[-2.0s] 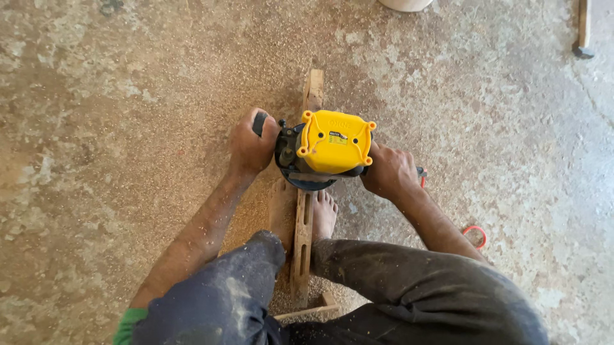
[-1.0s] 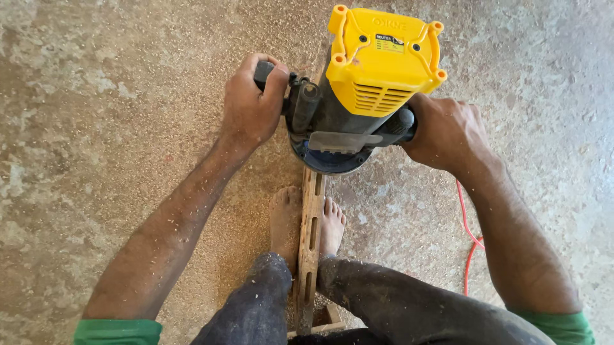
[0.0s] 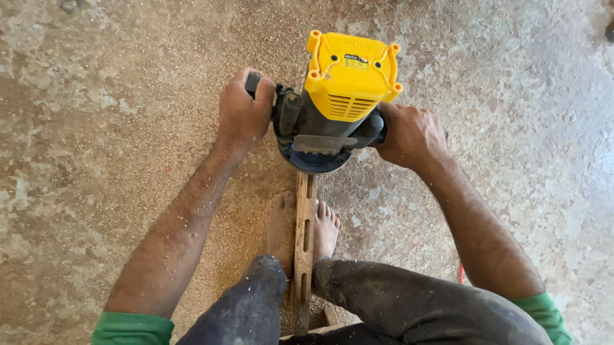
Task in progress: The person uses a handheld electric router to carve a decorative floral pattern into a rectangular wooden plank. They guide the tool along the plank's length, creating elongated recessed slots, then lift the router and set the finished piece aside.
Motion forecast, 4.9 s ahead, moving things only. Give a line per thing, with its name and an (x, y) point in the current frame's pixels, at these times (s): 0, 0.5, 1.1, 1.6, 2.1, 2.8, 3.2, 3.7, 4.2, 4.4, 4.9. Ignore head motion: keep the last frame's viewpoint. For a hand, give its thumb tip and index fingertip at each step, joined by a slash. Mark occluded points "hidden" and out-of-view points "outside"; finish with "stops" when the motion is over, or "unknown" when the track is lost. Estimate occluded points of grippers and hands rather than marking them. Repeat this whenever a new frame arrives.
yellow and black electric router: (332, 107) (328, 108) (327, 109) (328, 113) (328, 120) (325, 128) (327, 126) (328, 117) (329, 101) (327, 127) (331, 106)
left hand: (265, 80)/(264, 89) (262, 74)/(261, 89) (262, 74)/(263, 89) (263, 79)/(262, 90) (265, 84)/(266, 92) (264, 91)/(264, 95) (265, 87)/(266, 94) (266, 80)/(265, 91) (267, 63)/(266, 75) (266, 86)/(266, 93) (269, 68)/(268, 80)
right hand: (371, 132)/(377, 121) (371, 136)/(375, 121) (366, 134)/(375, 122) (372, 135)/(375, 125) (376, 136)/(379, 134) (372, 142)/(374, 131) (374, 142)/(375, 132) (372, 137)/(377, 134) (365, 131)/(376, 124) (371, 141)/(374, 128) (369, 132)/(378, 125)

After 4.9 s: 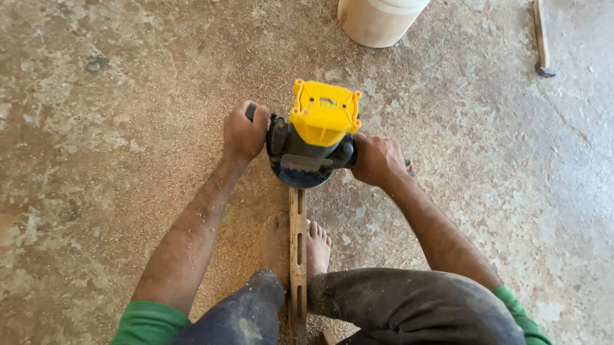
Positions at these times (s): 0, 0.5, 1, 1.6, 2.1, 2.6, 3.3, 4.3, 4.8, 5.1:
yellow and black electric router: (314, 136) (313, 129) (314, 133) (313, 147) (313, 148) (312, 130) (312, 135) (310, 143) (317, 127) (313, 133)
left hand: (261, 108)/(260, 118) (261, 102)/(259, 113) (260, 105)/(260, 115) (261, 118)/(260, 125) (260, 118)/(261, 124) (261, 103)/(262, 115) (261, 104)/(262, 116) (260, 112)/(260, 119) (265, 94)/(264, 104) (262, 102)/(263, 111)

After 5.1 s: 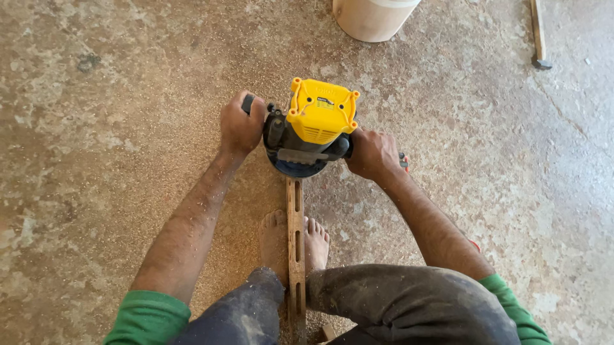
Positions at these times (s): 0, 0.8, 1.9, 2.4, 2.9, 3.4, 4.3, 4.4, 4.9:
yellow and black electric router: (309, 129) (310, 120) (308, 121) (309, 113) (304, 132) (307, 119) (306, 117) (306, 123) (307, 111)
left hand: (257, 98)/(258, 108) (258, 92)/(258, 101) (255, 92)/(255, 101) (257, 85)/(255, 96) (253, 103)/(255, 114) (255, 91)/(256, 101) (254, 89)/(254, 100) (254, 95)/(253, 105) (255, 85)/(255, 98)
right hand: (347, 147)/(352, 144) (343, 143)/(350, 140) (340, 140)/(349, 133) (338, 141)/(348, 130) (347, 145)/(349, 138) (343, 141)/(350, 135) stops

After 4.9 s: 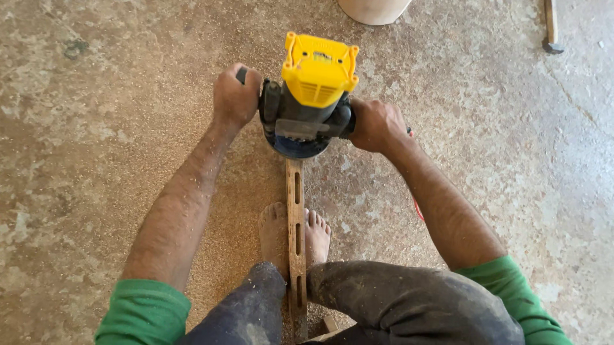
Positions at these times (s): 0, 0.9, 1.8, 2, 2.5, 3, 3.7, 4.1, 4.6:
yellow and black electric router: (307, 99) (305, 113) (305, 88) (308, 94) (305, 109) (307, 92) (307, 107) (306, 110) (305, 131)
left hand: (251, 71)/(252, 85) (250, 82)/(249, 88) (250, 63)/(249, 73) (251, 67)/(251, 80) (249, 76)/(249, 86) (251, 66)/(252, 77) (251, 75)/(252, 85) (251, 78)/(252, 89) (250, 101)/(251, 108)
right hand: (344, 127)/(351, 120) (347, 128)/(349, 121) (336, 124)/(350, 111) (339, 126)/(350, 116) (347, 127)/(348, 117) (339, 124)/(350, 117) (348, 125)/(349, 118) (348, 125)/(351, 120) (349, 146)/(348, 136)

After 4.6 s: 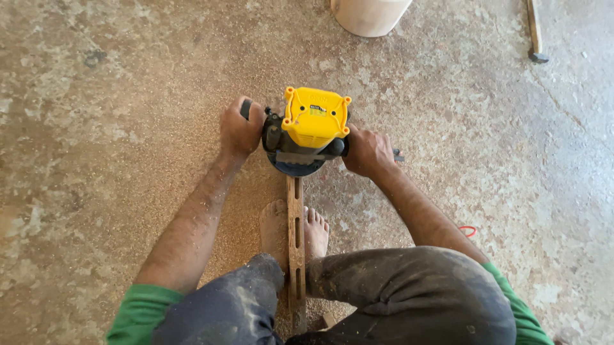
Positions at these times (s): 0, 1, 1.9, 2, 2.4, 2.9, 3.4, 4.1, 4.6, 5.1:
yellow and black electric router: (305, 132) (305, 95) (307, 97) (307, 94) (305, 109) (304, 132) (304, 119) (306, 131) (318, 103) (375, 135)
left hand: (254, 104)/(255, 110) (255, 70)/(254, 82) (256, 71)/(254, 82) (255, 70)/(255, 82) (254, 82)/(255, 89) (255, 102)/(253, 108) (255, 90)/(256, 99) (256, 102)/(255, 107) (262, 81)/(258, 86) (210, 189)/(206, 179)
right hand: (346, 146)/(345, 137) (337, 124)/(346, 115) (338, 126)/(346, 113) (338, 125)/(347, 115) (342, 124)/(345, 119) (344, 146)/(345, 137) (345, 133)/(348, 127) (346, 143)/(347, 135) (349, 141)/(355, 131) (374, 176)/(373, 175)

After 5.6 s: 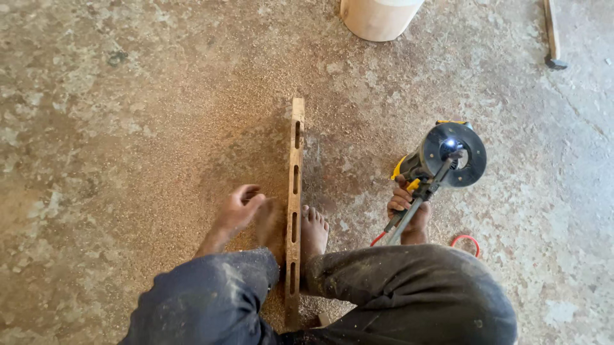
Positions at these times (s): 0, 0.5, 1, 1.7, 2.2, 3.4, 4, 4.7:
carved wooden plank with slots: (295, 199) (296, 199) (296, 119) (266, 115) (238, 123) (193, 127) (198, 129) (184, 151)
left hand: (262, 197)/(257, 189) (312, 238)/(290, 183) (309, 164)/(279, 139) (248, 170)/(252, 178) (259, 190)/(282, 194) (165, 170)/(105, 148) (202, 172)/(172, 136) (183, 192)/(152, 172)
right hand: (411, 194)/(396, 181) (421, 194)/(409, 187) (419, 190)/(405, 187) (418, 188)/(404, 187) (419, 187)/(408, 183) (421, 189)/(413, 183) stops

